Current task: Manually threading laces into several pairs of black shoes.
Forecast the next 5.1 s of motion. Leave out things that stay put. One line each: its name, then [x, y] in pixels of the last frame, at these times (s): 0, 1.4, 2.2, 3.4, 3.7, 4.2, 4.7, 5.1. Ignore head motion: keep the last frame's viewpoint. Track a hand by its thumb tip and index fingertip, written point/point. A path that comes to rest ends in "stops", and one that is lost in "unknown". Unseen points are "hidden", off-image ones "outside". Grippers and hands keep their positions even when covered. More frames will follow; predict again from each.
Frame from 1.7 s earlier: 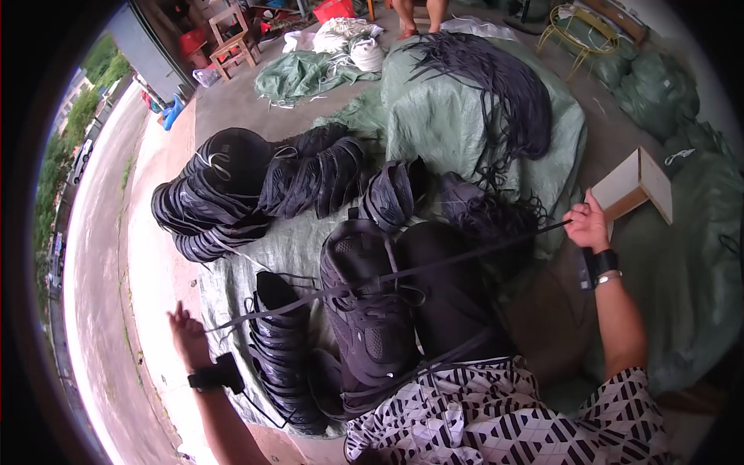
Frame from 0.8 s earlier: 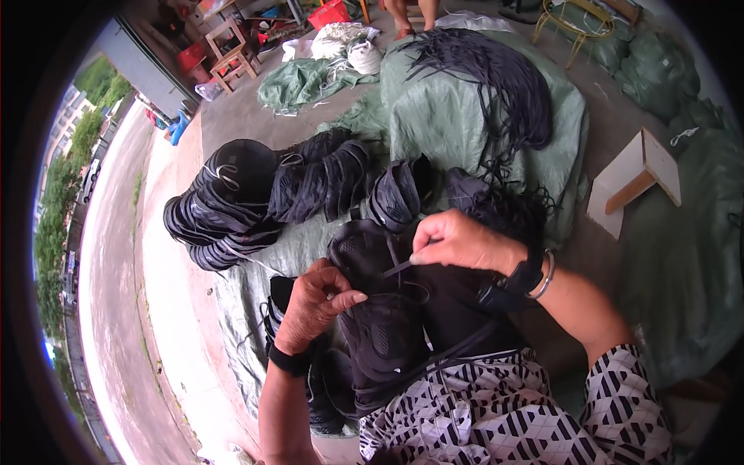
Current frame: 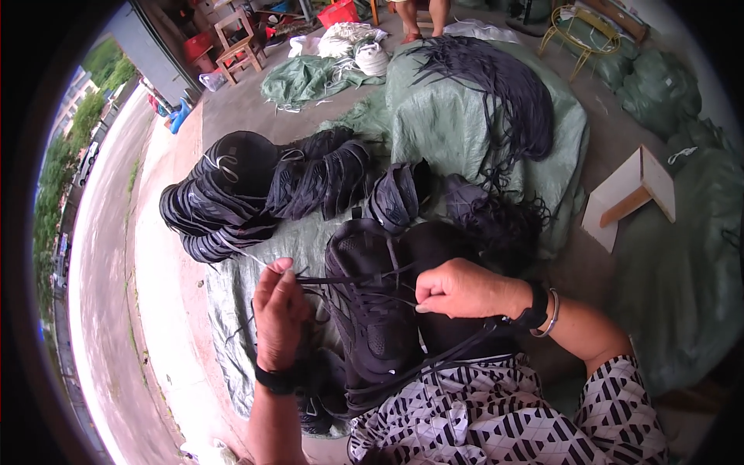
dark flat shoelace: [366, 281] [374, 282] [370, 284] [363, 285] [370, 278] [386, 276] [414, 246] [376, 282]
left hand: [287, 272]/[292, 263] [315, 283]/[319, 273] [341, 292]/[343, 311] [333, 296]/[337, 284] [356, 288]/[368, 270] [380, 291]/[381, 276] [396, 300]/[387, 280] [333, 296]/[342, 273]
right hand: [423, 311]/[428, 305] [414, 259]/[409, 256] [411, 274]/[413, 275] [400, 280]/[404, 274] [388, 271]/[390, 267] [396, 244]/[404, 235] outside [455, 127]/[458, 125]

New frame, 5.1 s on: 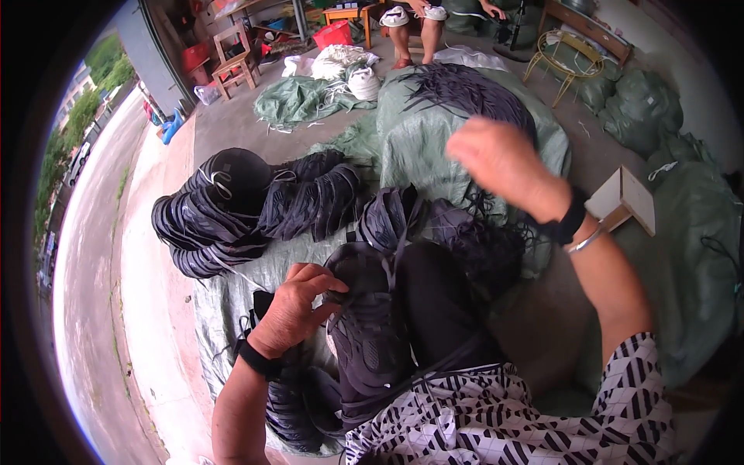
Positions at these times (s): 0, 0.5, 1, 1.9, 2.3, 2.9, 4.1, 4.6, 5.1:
dark flat shoelace: [378, 296] [361, 307] [360, 311] [363, 284] [387, 272] [374, 280] [368, 296] stops
left hand: [333, 311]/[343, 289] [331, 306]/[334, 295] [332, 308]/[328, 300] [351, 317]/[342, 306] [344, 290]/[341, 282] [289, 252]/[300, 251] [324, 296]/[330, 315] [322, 300]/[328, 307] [320, 299]/[326, 306]
right hand: [454, 155]/[456, 153] [364, 279]/[371, 278] [352, 296]/[355, 299] [392, 196]/[393, 203] [597, 63]/[603, 72] [584, 81]/[566, 73] [402, 281]/[406, 282] [395, 275]/[400, 275] [404, 282]/[409, 284]

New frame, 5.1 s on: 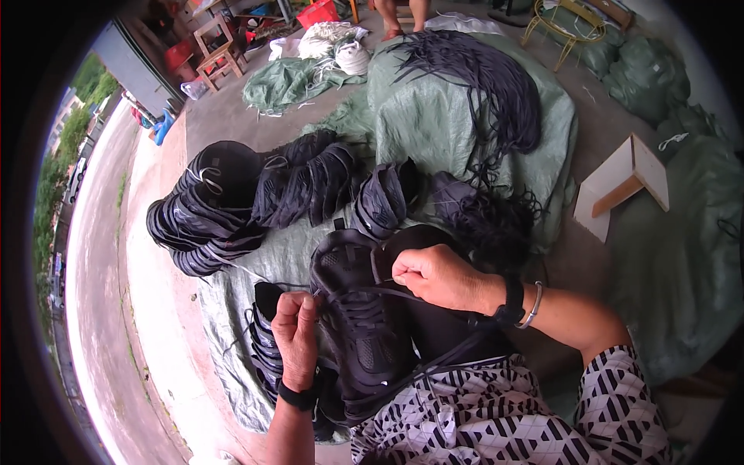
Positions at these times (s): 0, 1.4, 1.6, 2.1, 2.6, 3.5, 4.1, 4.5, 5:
dark flat shoelace: [360, 292] [349, 307] [351, 301] [354, 298] [345, 298] [338, 272] [354, 289] [355, 279] [361, 285]
left hand: [309, 298]/[317, 304] [329, 293]/[321, 285] [322, 302]/[321, 287] [328, 296]/[334, 282] [326, 295]/[325, 274] [371, 271]/[379, 247] [324, 235]/[339, 247] [201, 258]/[217, 244] [273, 280]/[282, 285]
right hand: [396, 274]/[402, 275] [390, 265]/[389, 264] [396, 275]/[393, 272] [386, 273]/[387, 270] [349, 280]/[344, 276] [309, 208]/[313, 207] [455, 150]/[455, 157] [394, 223]/[382, 223] [395, 259]/[401, 259]

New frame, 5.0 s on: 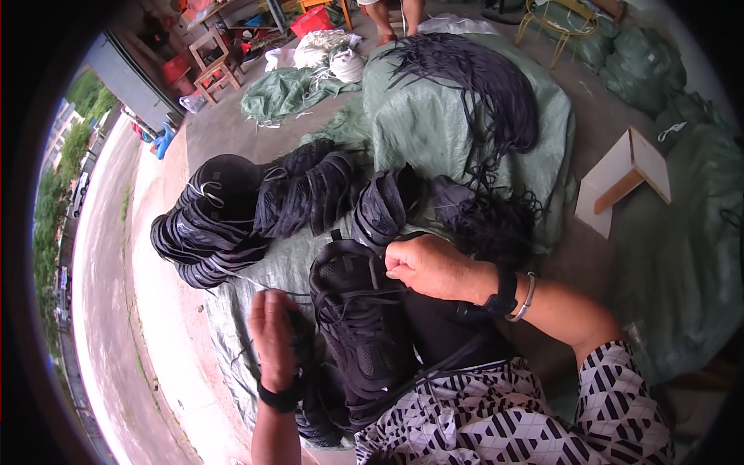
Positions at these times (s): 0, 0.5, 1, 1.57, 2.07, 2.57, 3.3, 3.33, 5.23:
black laced shoe upper (nested stack): [362, 317] [362, 317] [360, 321] [362, 319] [362, 319] [362, 321] [363, 320] [363, 321] [294, 363]
dark flat shoelace: [358, 294] [353, 302] [346, 302] [360, 296] [350, 300] [345, 301] [343, 303] [343, 303] [257, 363]
left hand: [273, 293]/[282, 297] [322, 317]/[312, 315] [187, 296]/[203, 297] [299, 290]/[312, 294] [309, 301]/[320, 315] [318, 298]/[328, 311] [329, 294]/[327, 305] [329, 293]/[327, 305] [256, 310]/[274, 299]
right hand: [390, 268]/[397, 268] [393, 284]/[390, 280] [386, 273]/[380, 275] [350, 222]/[356, 223] [394, 287]/[384, 277] [369, 280]/[368, 277] [341, 286]/[338, 282] [341, 285]/[338, 280] [333, 302]/[331, 302]

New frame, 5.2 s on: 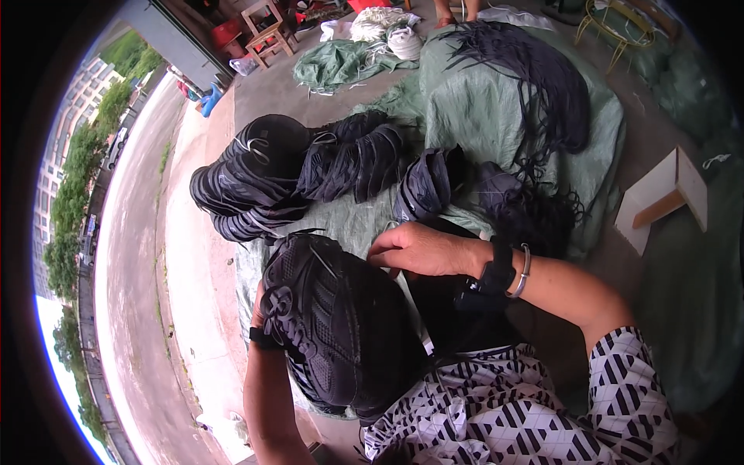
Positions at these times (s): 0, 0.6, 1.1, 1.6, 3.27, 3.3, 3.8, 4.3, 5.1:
black laced shoe upper (nested stack): [320, 320] [290, 326] [299, 324] [368, 304] hidden hidden hidden hidden hidden
dark flat shoelace: [282, 314] [249, 320] [253, 325] [356, 300] hidden hidden hidden hidden hidden
black unlaced shoe upper: hidden [365, 333] [376, 329] [487, 226] [404, 277] [405, 276] [393, 275] [389, 274] [392, 266]
left hand: [292, 261]/[312, 254] [313, 314]/[329, 304] [300, 277]/[315, 269] [324, 253]/[331, 240] [398, 270]/[372, 223] [398, 271]/[371, 223] [418, 315]/[383, 264] [412, 324]/[409, 281] [401, 324]/[411, 290]
right hand: [372, 262]/[369, 263] [344, 282]/[339, 253] [357, 271]/[350, 252] [422, 193]/[403, 178] [437, 240]/[431, 230] [433, 238]/[429, 229] [376, 232]/[383, 218] [379, 233]/[383, 223] [432, 274]/[434, 253]

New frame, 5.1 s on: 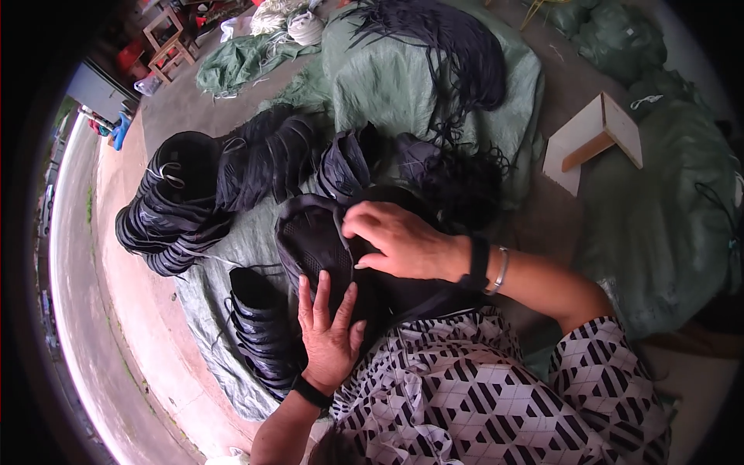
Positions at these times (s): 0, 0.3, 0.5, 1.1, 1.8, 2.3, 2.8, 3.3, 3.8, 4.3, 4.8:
dark flat shoelace: hidden [411, 316] [401, 319] [399, 321] [400, 254] [386, 244] [362, 284] [388, 235] [379, 252] [363, 312] [327, 288]
left hand: [352, 321]/[351, 287] [356, 356]/[365, 335] [365, 352]/[371, 334] [371, 339]/[371, 330] [327, 322]/[337, 333] [296, 308]/[302, 309] [335, 308]/[338, 318] [293, 332]/[300, 349] [309, 333]/[316, 340] [353, 312]/[357, 314] [347, 312]/[317, 291]
right hand: [367, 266]/[364, 245] [445, 318]/[445, 314] [443, 312]/[439, 311] [439, 327]/[435, 317] [464, 198]/[479, 217] [468, 166]/[470, 161] [392, 269]/[395, 265] [480, 145]/[474, 158] [465, 180]/[462, 163] [368, 313]/[375, 308] [322, 263]/[322, 259]

